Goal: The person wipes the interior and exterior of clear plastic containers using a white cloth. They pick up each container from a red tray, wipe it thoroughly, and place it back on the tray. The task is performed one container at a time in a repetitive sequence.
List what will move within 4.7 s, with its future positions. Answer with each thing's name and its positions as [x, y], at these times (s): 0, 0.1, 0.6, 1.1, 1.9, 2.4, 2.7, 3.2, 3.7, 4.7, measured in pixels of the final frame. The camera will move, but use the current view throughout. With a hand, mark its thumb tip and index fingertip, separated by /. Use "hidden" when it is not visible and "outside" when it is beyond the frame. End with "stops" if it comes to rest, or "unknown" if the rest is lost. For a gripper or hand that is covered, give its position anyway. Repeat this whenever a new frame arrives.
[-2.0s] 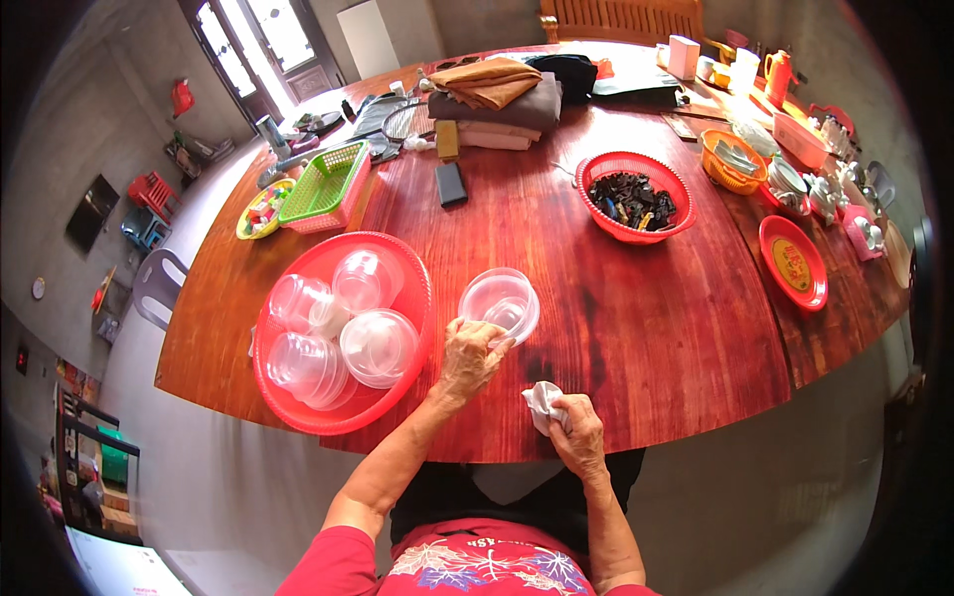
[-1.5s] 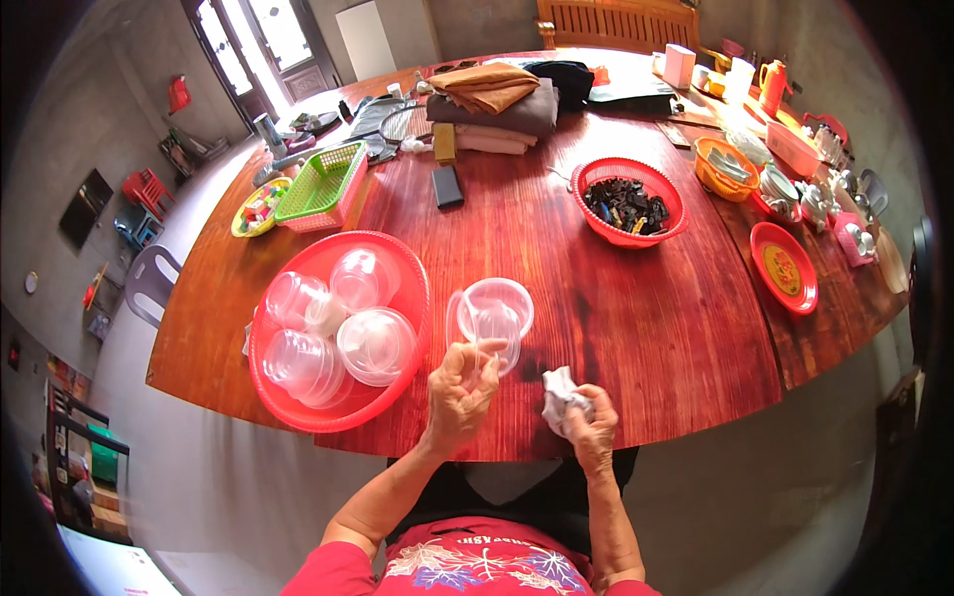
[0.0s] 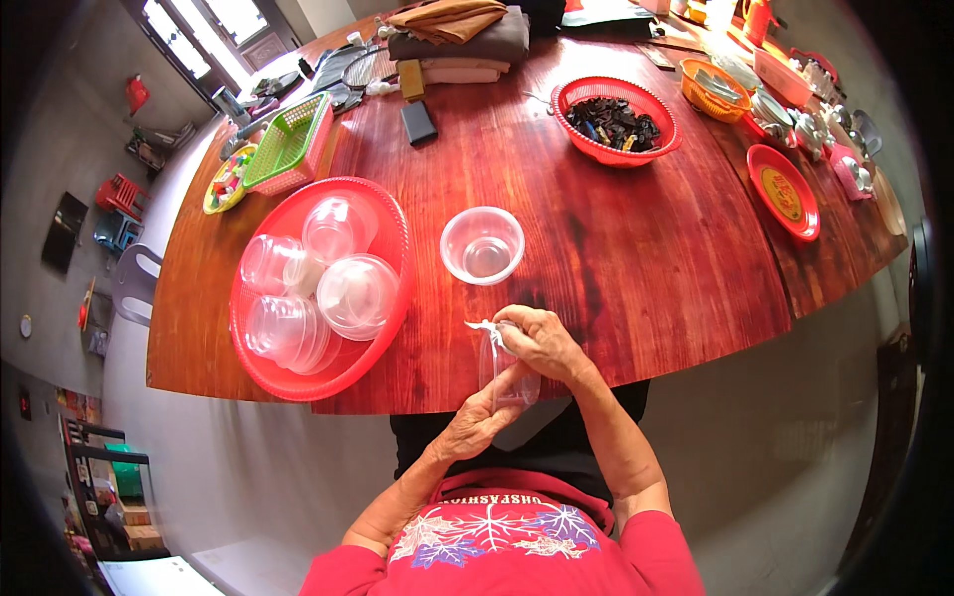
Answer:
clear plastic container: [510, 367] [503, 367] [493, 361] [497, 355] [505, 362] [503, 366] [483, 349] [490, 356] [510, 373] [495, 381]
white cloth: [495, 334] [486, 334] [504, 333] [482, 377] [476, 378] [488, 333] [483, 363] [481, 368] [501, 320] [478, 356]
left hand: [520, 408]/[524, 365] [516, 401]/[520, 362] [504, 397]/[506, 347] [487, 380]/[497, 349] [524, 408]/[517, 358] [521, 401]/[518, 376] [497, 388]/[492, 366] [510, 394]/[503, 355] [522, 424]/[516, 411] [517, 411]/[510, 367]
right hand: [504, 332]/[498, 325] [501, 345]/[494, 329] [518, 346]/[516, 324] [505, 392]/[504, 372] [496, 386]/[492, 367] [505, 342]/[496, 329] [505, 375]/[498, 359] [503, 380]/[498, 366] [512, 320]/[504, 317] [494, 375]/[493, 353]

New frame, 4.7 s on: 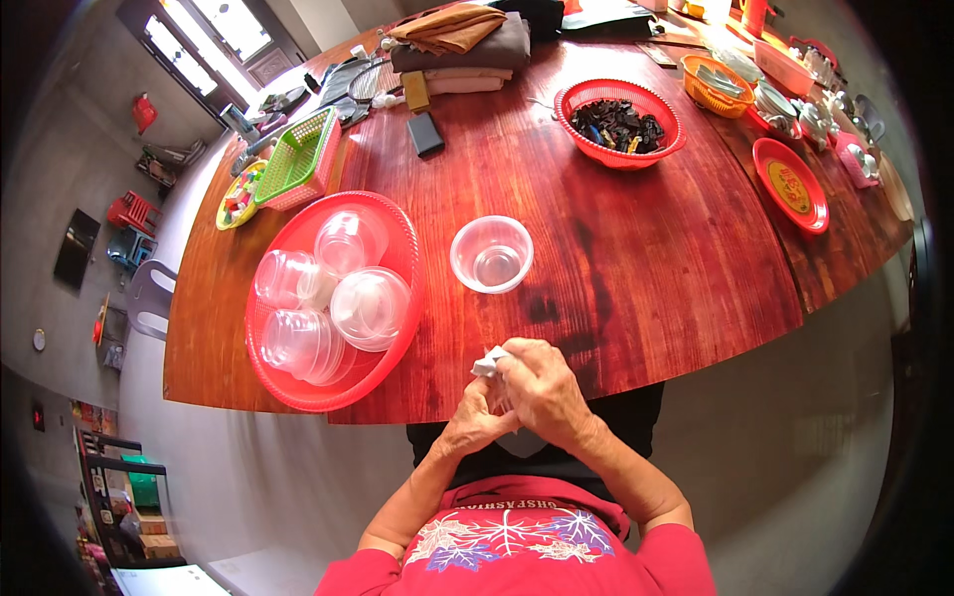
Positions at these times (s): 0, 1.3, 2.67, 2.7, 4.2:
clear plastic container: [508, 387] [497, 367] [503, 363] [506, 363] [497, 330]
white cloth: [490, 364] [493, 335] [553, 346] [556, 345] [498, 352]
left hand: [530, 416]/[523, 373] [456, 360]/[491, 341] [446, 359]/[475, 355] [447, 359]/[477, 354] [461, 342]/[478, 319]
right hand: [507, 381]/[505, 359] [502, 365]/[505, 334] [566, 337]/[554, 324] [564, 338]/[552, 325] [506, 380]/[508, 344]

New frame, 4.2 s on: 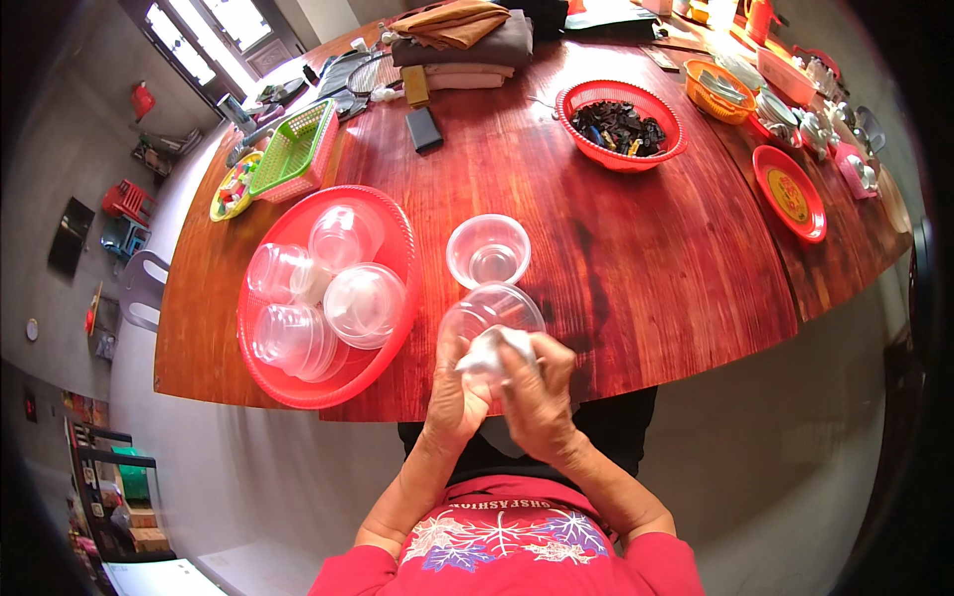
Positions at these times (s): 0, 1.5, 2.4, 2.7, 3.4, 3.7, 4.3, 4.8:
clear plastic container: [492, 331] [494, 359] [512, 374] [502, 375] [504, 384] [496, 377] [510, 388] [503, 379]
white cloth: [493, 353] [476, 397] [485, 359] [494, 374] [471, 388] [498, 396] [499, 343] [517, 362]
left hand: [456, 342]/[473, 318] [453, 361]/[474, 317] [456, 354]/[508, 334] [449, 352]/[496, 329] [442, 355]/[498, 332] [439, 354]/[485, 328] [459, 352]/[509, 342] [458, 350]/[494, 332]
right hand: [500, 381]/[504, 346] [494, 433]/[478, 407] [485, 382]/[480, 364] [504, 393]/[502, 371] [483, 410]/[467, 389] [509, 416]/[500, 399] [511, 354]/[506, 339] [540, 370]/[538, 355]

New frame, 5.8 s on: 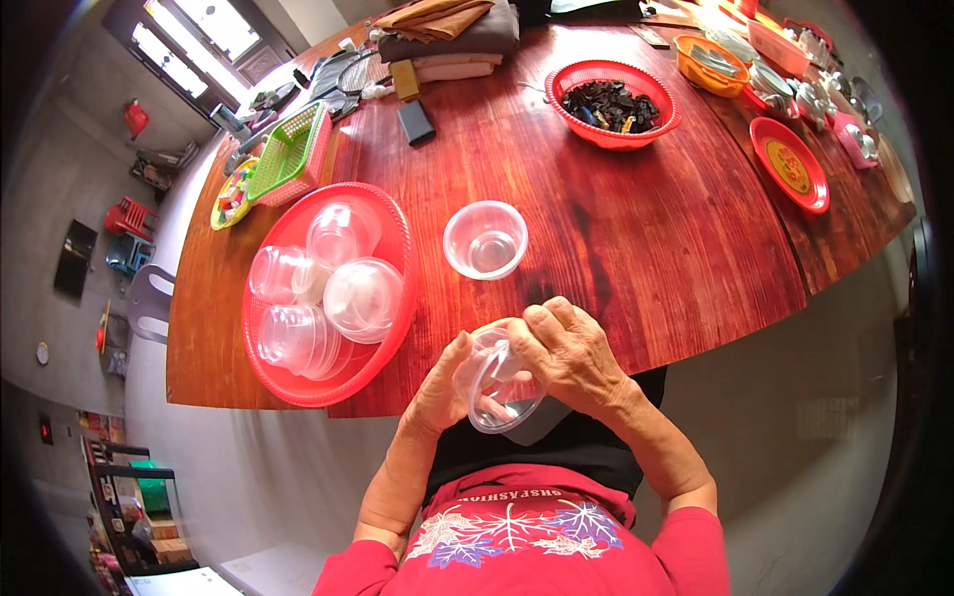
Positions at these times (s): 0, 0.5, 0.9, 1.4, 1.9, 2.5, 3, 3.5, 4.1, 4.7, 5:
clear plastic container: [502, 380] [492, 358] [500, 366] [494, 361] [497, 376] [504, 379] [491, 348] [502, 373] [506, 368] [495, 364] [511, 384]
white cloth: [499, 352] [507, 351] [499, 350] [468, 363] [471, 391] [478, 402] [455, 384] [491, 379] [491, 396] [494, 413] [520, 340]
left hand: [454, 330]/[507, 320] [436, 332]/[475, 309] [444, 334]/[491, 320] [428, 335]/[495, 325] [436, 343]/[494, 327] [438, 341]/[499, 321] [419, 330]/[500, 322] [443, 335]/[498, 321] [438, 339]/[502, 327] [434, 340]/[485, 322] [454, 339]/[511, 328]
right hand: [526, 351]/[519, 321] [525, 363]/[531, 300] [505, 365]/[500, 334] [473, 385]/[462, 354] [483, 406]/[467, 390] [494, 413]/[486, 405] [453, 413]/[456, 376] [516, 392]/[511, 368] [489, 398]/[482, 391] [513, 425]/[505, 413] [531, 361]/[524, 338]

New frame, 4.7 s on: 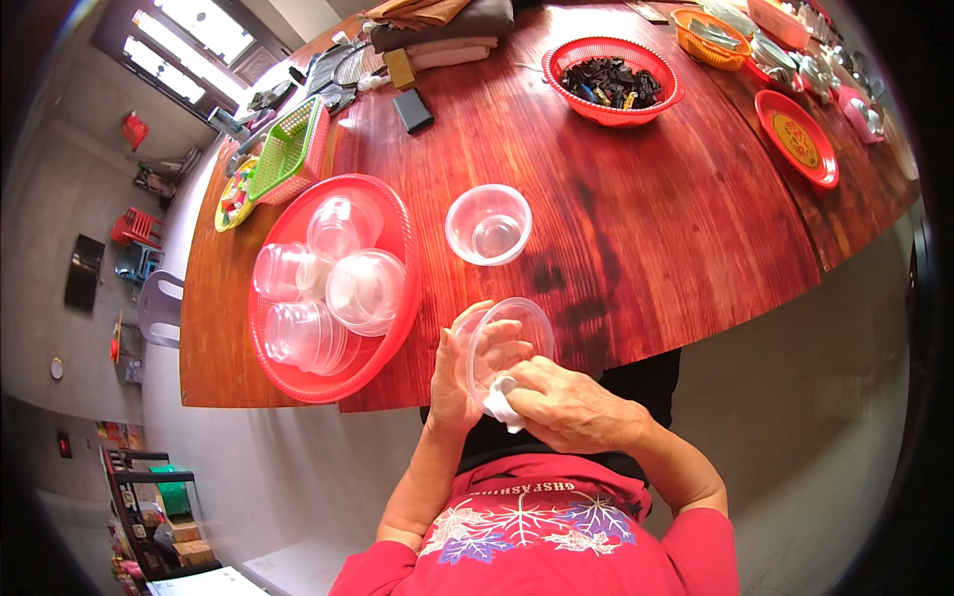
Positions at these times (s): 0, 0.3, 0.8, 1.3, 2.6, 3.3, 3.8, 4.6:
clear plastic container: [504, 352] [521, 371] [521, 350] [521, 341] [507, 338] [489, 344] [503, 374] [522, 353]
white cloth: [504, 402] [528, 326] [520, 393] [518, 380] [522, 344] [517, 365] [494, 302] [509, 364]
left hand: [440, 329]/[493, 309] [460, 327]/[520, 314] [479, 338]/[503, 303] [473, 331]/[495, 292] [509, 334]/[510, 300] [504, 329]/[509, 320] [514, 336]/[532, 317] [523, 338]/[529, 325]
right hand: [524, 414]/[515, 402] [540, 348]/[531, 324] [535, 395]/[529, 387] [518, 416]/[514, 390] [523, 349]/[523, 335] [533, 380]/[522, 343] [516, 321]/[501, 309] [527, 382]/[515, 347]

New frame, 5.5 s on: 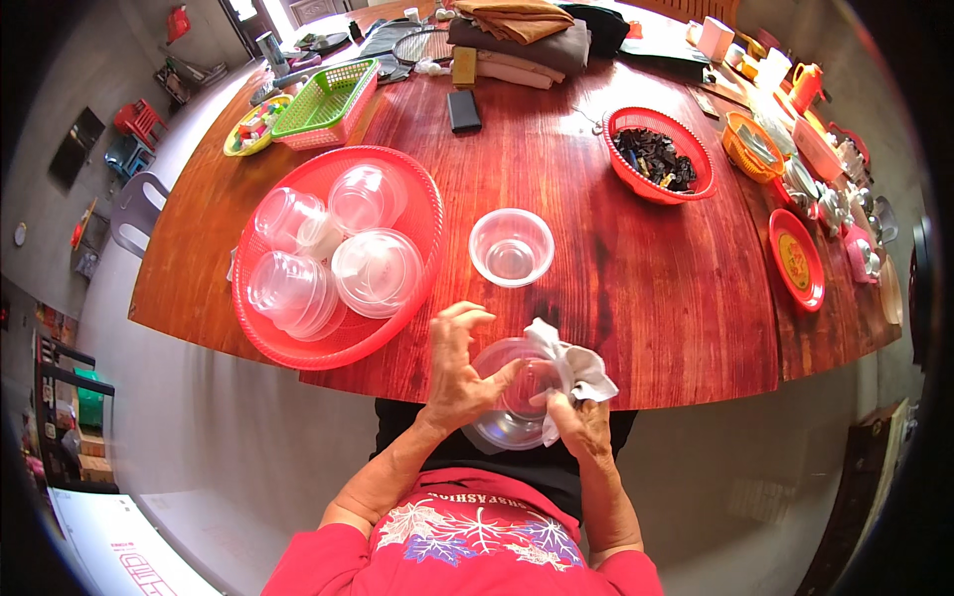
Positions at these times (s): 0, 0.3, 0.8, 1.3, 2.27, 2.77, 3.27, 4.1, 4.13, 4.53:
clear plastic container: [514, 392] [514, 375] [526, 372] [517, 360] [543, 358] [543, 367] [328, 296] [271, 281] stops
white cloth: [572, 372] [532, 387] [538, 361] [567, 354] [593, 398] [601, 374] [594, 368] [569, 369] [566, 371] [560, 371]
left hand: [514, 358]/[493, 327] [508, 349]/[531, 337] [529, 391]/[549, 384] [488, 362]/[516, 358] [494, 351]/[520, 352] [554, 418]/[552, 344] [380, 328]/[293, 269] [483, 340]/[477, 293] [497, 335]/[495, 289] [513, 283]/[511, 278]
right hand: [548, 396]/[551, 357] [521, 392]/[534, 359] [537, 357]/[535, 340] [566, 343]/[555, 328] [610, 351]/[573, 347] [599, 344]/[581, 343] [615, 349]/[588, 341] [582, 352]/[582, 347] [580, 353]/[581, 348] [572, 355]/[575, 352]

